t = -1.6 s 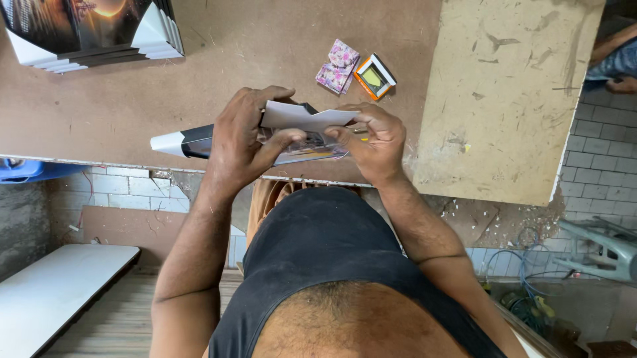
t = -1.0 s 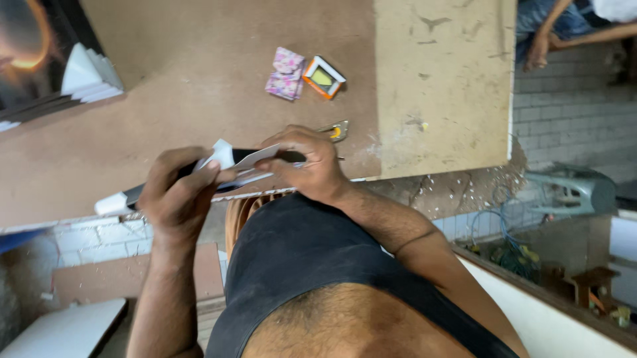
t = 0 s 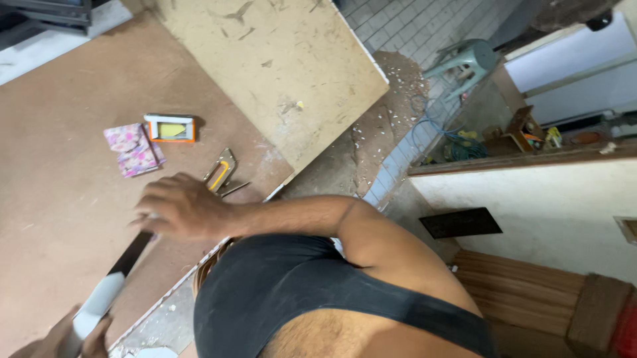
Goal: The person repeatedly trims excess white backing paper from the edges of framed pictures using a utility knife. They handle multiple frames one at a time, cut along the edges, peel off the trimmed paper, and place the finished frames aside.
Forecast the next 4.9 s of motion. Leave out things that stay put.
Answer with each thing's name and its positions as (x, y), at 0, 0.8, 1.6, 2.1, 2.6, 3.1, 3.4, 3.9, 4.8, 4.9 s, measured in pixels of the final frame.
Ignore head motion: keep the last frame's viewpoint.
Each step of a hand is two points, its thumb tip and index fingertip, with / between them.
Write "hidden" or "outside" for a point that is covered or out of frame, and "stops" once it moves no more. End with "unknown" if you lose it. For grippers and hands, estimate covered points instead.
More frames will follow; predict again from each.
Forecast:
framed green-domed mosque picture: (114, 278) (18, 345) outside outside outside outside outside outside outside outside
metal staple gun with yellow grip: (221, 174) (211, 215) (183, 237) (226, 169) stops
white paper corner protector: (97, 306) (158, 246) (158, 247) (140, 264) hidden hidden hidden hidden hidden hidden
left hand: (113, 313)/(83, 312) (175, 251)/(162, 251) (177, 254)/(160, 250) (142, 342)/(138, 337) outside outside outside outside outside outside
right hand: (141, 230)/(146, 213) (209, 222)/(205, 203) (180, 248)/(191, 232) (164, 285)/(131, 269) (74, 274)/(69, 267) (17, 350)/(6, 348) outside outside outside outside

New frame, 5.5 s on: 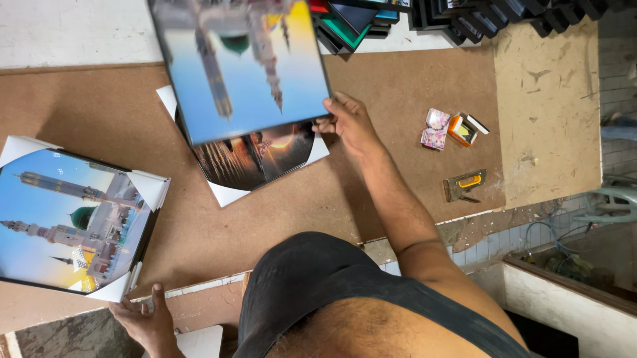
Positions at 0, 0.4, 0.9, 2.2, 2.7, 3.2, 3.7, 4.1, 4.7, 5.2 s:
framed green-domed mosque picture: (241, 65) (218, 63) outside (218, 33) hidden hidden hidden hidden hidden hidden
framed Kaaba and clock tower picture: hidden hidden outside (213, 181) (299, 230) (303, 219) (312, 226) (310, 229) (311, 245) (273, 214)
metal staple gun with yellow grip: (465, 185) (465, 185) (465, 185) (465, 185) (465, 185) (465, 185) (465, 185) (465, 185) (465, 185) (420, 209)
white paper corner protector: hidden hidden hidden hidden (382, 143) (387, 161) (348, 223) (343, 228) (370, 252) (351, 230)
left hand: (160, 286)/(110, 301) (161, 281)/(108, 296) (159, 273)/(107, 283) (125, 283)/(113, 250) (272, 245)/(266, 228) (321, 223)/(313, 202) (345, 231)/(322, 205) (347, 248)/(339, 237) (366, 266)/(363, 237) (354, 239)/(348, 233)
right hand: (327, 102)/(317, 97) (295, 100)/(288, 99) (260, 18)/(258, 23) (329, 208)/(338, 188) (380, 150)/(380, 150) (420, 168)/(417, 163) (369, 225)/(373, 213) (370, 235)/(374, 222) (355, 231)/(357, 240) (414, 232)/(418, 207)

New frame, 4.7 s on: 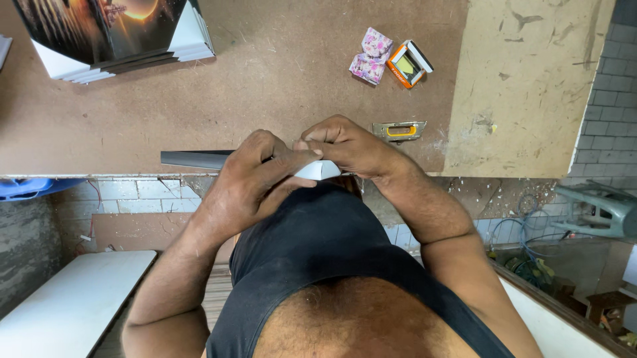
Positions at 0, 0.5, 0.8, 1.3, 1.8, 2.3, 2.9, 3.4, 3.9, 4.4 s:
framed Kaaba and clock tower picture: (259, 162) (218, 122) (222, 108) (223, 115) (231, 111) (224, 127) (237, 131) (239, 134) (243, 138) (240, 142)
metal staple gun with yellow grip: (399, 131) (384, 139) (360, 144) (320, 149) (343, 148) (362, 141) (362, 141) (362, 141) (362, 141) hidden
white paper corner protector: (318, 170) (304, 150) (309, 134) (306, 133) (311, 139) (320, 131) (305, 129) hidden hidden hidden
white paper corner protector: hidden hidden hidden hidden hidden (365, 48) (306, 70) (246, 129) (268, 132) (291, 146)
left hand: (310, 184)/(310, 148) (307, 159)/(300, 152) (310, 149)/(306, 141) (308, 154)/(302, 145) (291, 168)/(284, 145) (213, 204)/(211, 200) (253, 143)/(220, 105) (245, 142)/(198, 119) (258, 153)/(241, 138) (275, 164)/(272, 127)
right hand: (306, 145)/(306, 156) (372, 162)/(383, 136) (361, 155)/(371, 148) (317, 157)/(334, 155) (331, 156)/(351, 149) (360, 77)/(367, 61) (337, 104)/(341, 89) (282, 128)/(284, 118) (287, 138)/(287, 115) (284, 116)/(284, 127)

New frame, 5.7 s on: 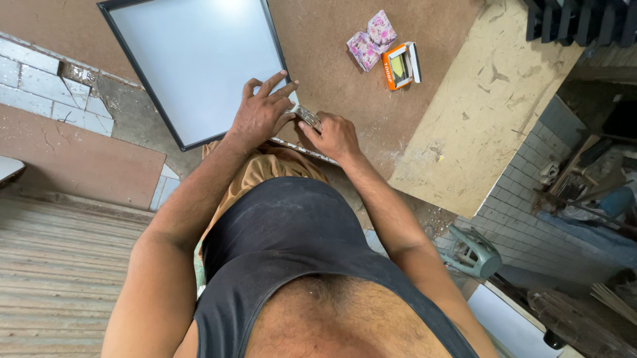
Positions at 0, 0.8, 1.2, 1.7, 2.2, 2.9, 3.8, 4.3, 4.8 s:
framed Kaaba and clock tower picture: (194, 60) (197, 56) (225, 103) (221, 96) (216, 95) (270, 118) (218, 58) (221, 61) (225, 58)
metal staple gun with yellow grip: (309, 118) (352, 129) (352, 129) (352, 129) (352, 129) (352, 129) (343, 126) (323, 121) (325, 119)
white paper corner protector: hidden outside (75, 127) hidden hidden hidden (134, 12) (136, 13) (142, 5)
white paper corner protector: (293, 101) (310, 87) (350, 94) hidden hidden hidden outside outside outside
white paper corner protector: hidden (369, 27) (364, 33) (306, 75) (268, 83) (316, 140) (306, 101) stops
left hand: (292, 119)/(287, 109) (181, 147)/(175, 135) (231, 112)/(214, 90) (291, 120)/(272, 60) (276, 100)/(262, 95) (308, 148)/(326, 112) (304, 118)/(299, 108) stops
right hand: (302, 124)/(318, 129) (349, 51)/(369, 39) (377, 40)/(379, 40) (334, 101)/(350, 77) (312, 106)/(323, 92) (300, 106)/(301, 129) (335, 134)/(348, 133) (315, 128)/(331, 130) (316, 120)/(328, 126)

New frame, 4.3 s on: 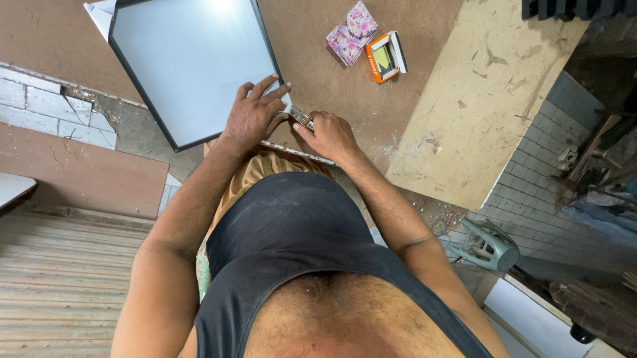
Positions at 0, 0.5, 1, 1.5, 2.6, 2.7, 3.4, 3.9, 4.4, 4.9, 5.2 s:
framed Kaaba and clock tower picture: (194, 62) (199, 58) (198, 60) (198, 88) (185, 104) (189, 104) (194, 111) (199, 92) (206, 58) (208, 49) (210, 53)
metal staple gun with yellow grip: (303, 118) (304, 115) (319, 121) (321, 137) (321, 137) (321, 137) hidden hidden (323, 126) (306, 122) (308, 122)
white paper corner protector: (101, 16) (106, 8) (106, 13) (56, 59) (14, 96) (38, 92) (44, 107) (66, 85) (167, 132) (175, 129) (180, 131)
white paper corner protector: outside outside outside (216, 23) hidden hidden hidden hidden outside outside outside
white paper corner protector: (287, 100) (289, 97) (287, 102) (315, 95) hidden hidden hidden hidden outside outside outside
white paper corner protector: hidden hidden hidden (343, 29) (279, 91) (263, 102) (258, 126) (273, 105) (284, 108) (294, 104) (295, 106)
left hand: (287, 118)/(281, 108) (288, 114)/(281, 106) (265, 129)/(259, 106) (172, 172)/(167, 157) (250, 140)/(228, 69) (246, 128)/(225, 64) (238, 147)/(225, 129) (259, 123)/(263, 88) (278, 117)/(279, 112) (293, 122)/(283, 110) (295, 122)/(285, 112)
right hand: (297, 126)/(314, 128) (297, 118)/(311, 124) (307, 125)/(329, 125) (334, 54)/(346, 41) (306, 116)/(324, 96) (297, 115)/(314, 95) (275, 131)/(282, 115) (316, 84)/(322, 94) (323, 145)/(334, 132) (301, 130)/(319, 133) (299, 125)/(316, 129)

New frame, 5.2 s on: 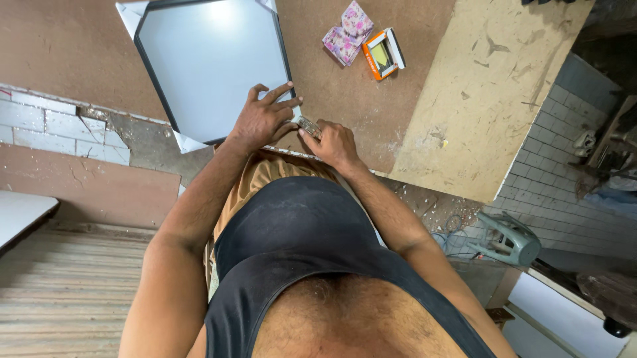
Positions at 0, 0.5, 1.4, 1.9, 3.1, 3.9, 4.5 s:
framed Kaaba and clock tower picture: (212, 68) (217, 80) outside outside outside outside outside
metal staple gun with yellow grip: (311, 127) (347, 138) hidden hidden (359, 101) stops
white paper corner protector: (187, 144) (173, 148) hidden hidden hidden hidden hidden
white paper corner protector: (129, 14) (131, 28) hidden hidden hidden hidden hidden
white paper corner protector: (297, 112) (289, 128) hidden hidden hidden hidden hidden
left hand: (297, 129)/(288, 119) (211, 146)/(220, 141) outside outside outside outside outside
right hand: (302, 131)/(318, 134) (300, 148)/(316, 121) (74, 11)/outside outside outside outside outside

